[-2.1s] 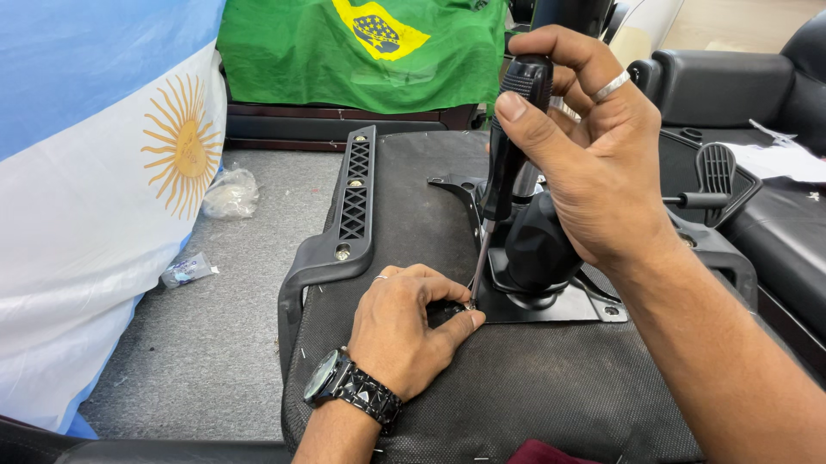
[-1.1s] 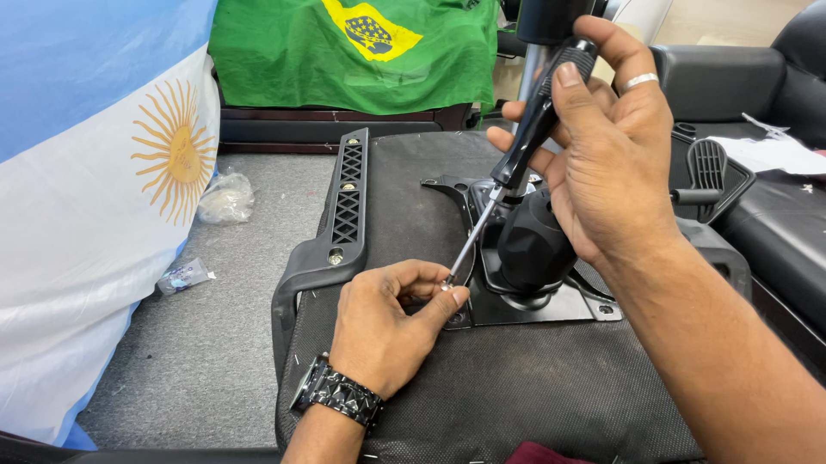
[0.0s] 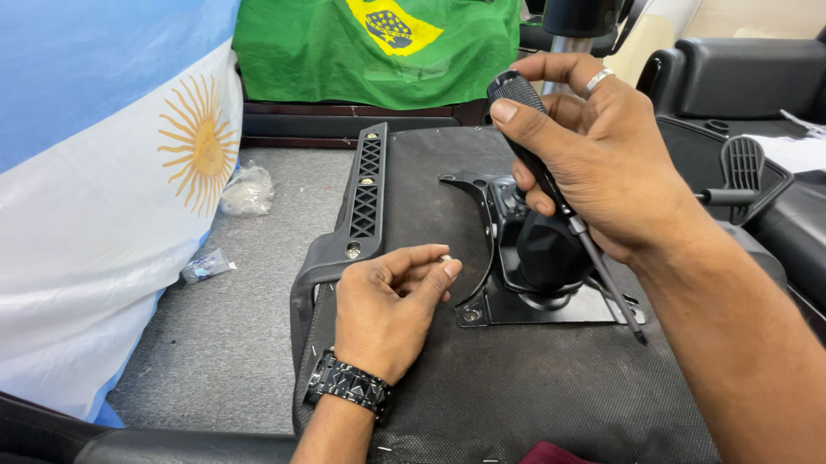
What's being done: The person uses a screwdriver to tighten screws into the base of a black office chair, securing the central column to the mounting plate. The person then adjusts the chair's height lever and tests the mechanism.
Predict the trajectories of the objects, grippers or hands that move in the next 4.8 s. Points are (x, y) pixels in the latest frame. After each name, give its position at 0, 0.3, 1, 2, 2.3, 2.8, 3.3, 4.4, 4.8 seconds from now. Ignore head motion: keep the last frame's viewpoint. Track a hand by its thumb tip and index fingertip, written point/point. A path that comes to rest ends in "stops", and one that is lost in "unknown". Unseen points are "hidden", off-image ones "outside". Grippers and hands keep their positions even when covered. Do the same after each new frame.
black-handled screwdriver: (559, 197) (560, 195) (552, 199) (550, 198) (553, 197) (562, 190) (569, 176) stops
small metal screw: (445, 259) (438, 252) (435, 262) (239, 275) (210, 330) (176, 429) outside outside outside
left hand: (453, 263)/(445, 249) (440, 258)/(436, 243) (440, 270)/(433, 253) (250, 268)/(257, 250) (222, 333)/(217, 337) (191, 428)/(177, 435) outside outside outside
right hand: (502, 110)/(511, 77) (499, 115)/(500, 87) (477, 126)/(482, 104) (467, 138)/(472, 114) (471, 133)/(474, 113) (478, 123)/(486, 104) (483, 108)/(492, 98) stops

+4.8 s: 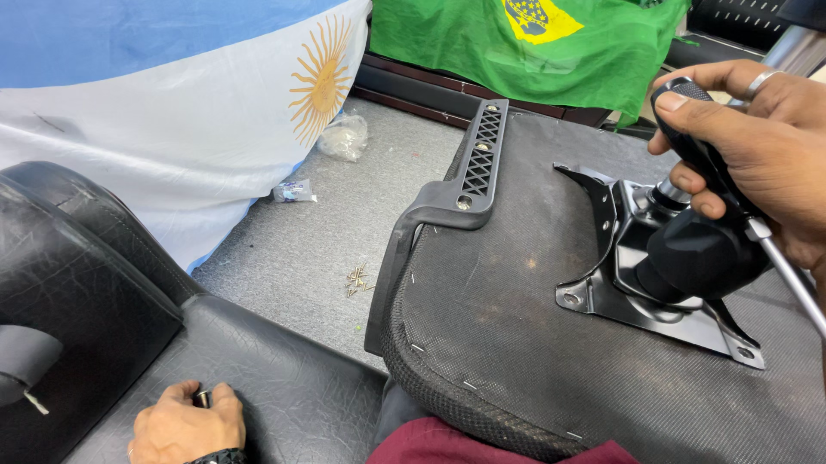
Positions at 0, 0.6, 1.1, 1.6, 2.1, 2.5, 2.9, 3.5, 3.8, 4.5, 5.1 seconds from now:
black-handled screwdriver: (736, 202) (738, 210) (706, 203) (666, 189) (628, 119) (684, 126) (751, 132) (766, 133) (751, 137) (747, 139) (738, 140)
left hand: (219, 393)/(193, 392) (315, 249)/(301, 246) (591, 215)/(583, 227) (644, 245)/(648, 253) (622, 172)/(624, 169) (665, 164)/(659, 149) (696, 176)/(694, 179) (650, 223)/(642, 221) (643, 227)/(632, 224) (653, 225)/(633, 217) (651, 222)/(633, 218)
right hand: (667, 100)/(670, 95) (669, 109)/(671, 103) (721, 91)/(733, 88) outside/(786, 70) (800, 144)/(790, 150) (739, 140)/(730, 139) (737, 126)/(746, 118) (741, 130)/(764, 124) (728, 136)/(753, 128) (724, 135)/(746, 131) (717, 137)/(746, 132)

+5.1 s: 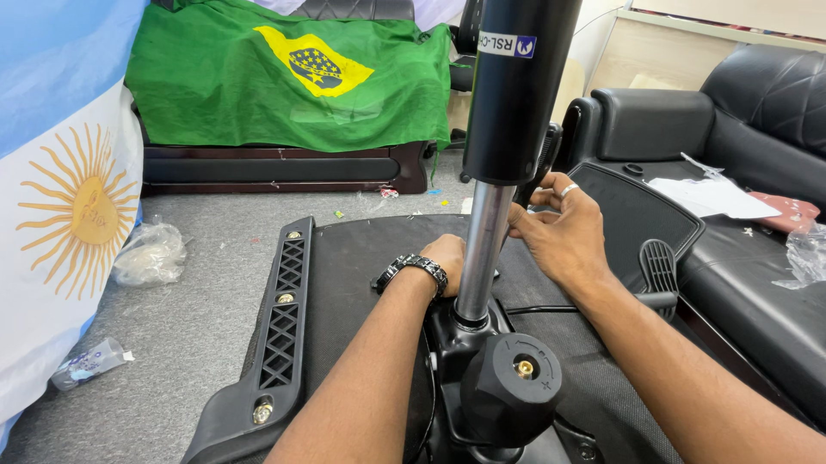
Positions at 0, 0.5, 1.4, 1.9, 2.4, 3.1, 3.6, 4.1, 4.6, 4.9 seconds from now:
left hand: (485, 279)/(472, 272) (485, 275)/(476, 270) (512, 312)/(485, 287) (503, 309)/(483, 304) (504, 306)/(480, 300) (504, 307)/(489, 298) (511, 308)/(491, 276) (501, 298)/(488, 271) (504, 296)/(480, 278) (507, 292)/(482, 272)
right hand: (503, 203)/(526, 185) (497, 208)/(510, 187) (509, 166)/(550, 121) (530, 159)/(551, 135) (525, 160)/(545, 135) (531, 161)/(549, 130) (530, 163)/(559, 128) (526, 158)/(549, 134) stops

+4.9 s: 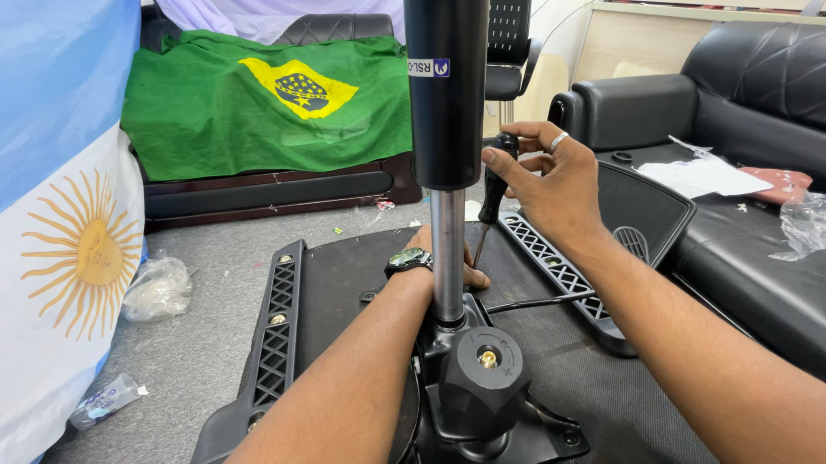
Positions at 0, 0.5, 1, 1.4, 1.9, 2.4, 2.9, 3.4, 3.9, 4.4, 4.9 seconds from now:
black-handled screwdriver: (490, 206) (490, 204) (488, 202) (491, 201) (488, 201) (481, 201) (479, 202) stops
left hand: (488, 287)/(465, 270) (482, 283)/(459, 270) (483, 279)/(459, 267) (482, 276)/(456, 261) (480, 279)/(454, 262) (482, 277)/(455, 257) stops
right hand: (487, 155)/(502, 135) (488, 154)/(505, 136) (487, 148)/(499, 128) (484, 146)/(508, 129) (486, 142)/(503, 128) (479, 147)/(479, 131) (466, 148)/(489, 135) (470, 151)/(469, 133) (461, 164)/(465, 139) (462, 151)/(458, 131) (469, 148)/(464, 124)

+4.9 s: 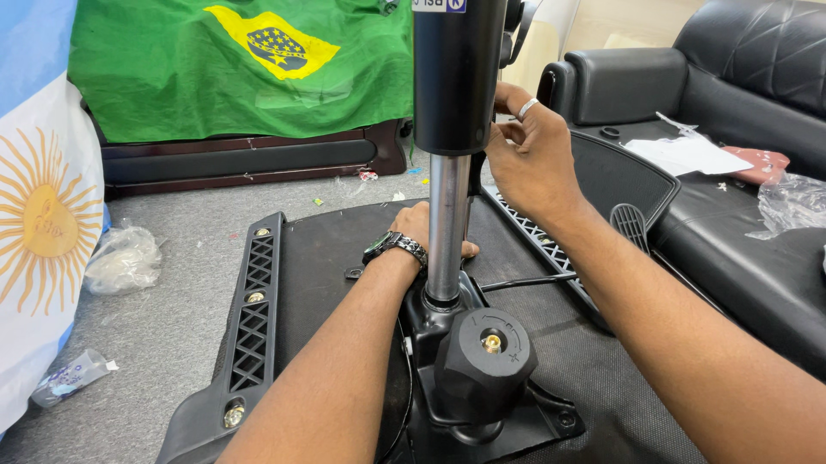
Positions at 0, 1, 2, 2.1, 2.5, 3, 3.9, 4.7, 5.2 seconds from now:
left hand: (475, 256)/(448, 231) (466, 253)/(442, 227) (465, 254)/(440, 231) (465, 254)/(441, 233) (467, 252)/(444, 232) (467, 252)/(446, 233) (474, 260)/(445, 231) (461, 246)/(441, 227) (462, 255)/(440, 235)
right hand: (474, 116)/(468, 90) (476, 118)/(489, 91) (466, 123)/(485, 84) (467, 121)/(486, 84) (465, 118)/(468, 86) (479, 108)/(483, 86) (495, 111)/(492, 93) (480, 109)/(481, 86) (478, 108)/(478, 83)

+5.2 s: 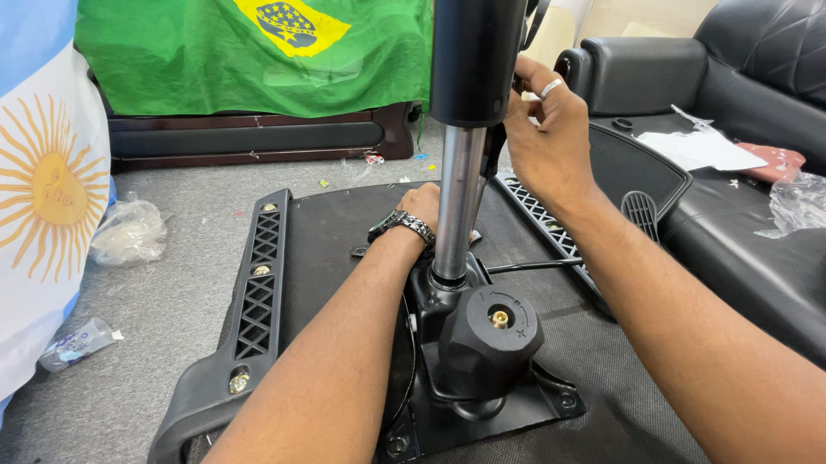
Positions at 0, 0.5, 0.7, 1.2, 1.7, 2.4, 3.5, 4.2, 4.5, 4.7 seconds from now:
right hand: (494, 84)/(494, 58) (483, 89)/(492, 68) (485, 88)/(488, 68) (494, 84)/(499, 69) (497, 82)/(502, 67) (508, 82)/(502, 66) (519, 95)/(536, 65) (490, 95)/(494, 69) (492, 83)/(499, 63) (492, 85)/(499, 59)

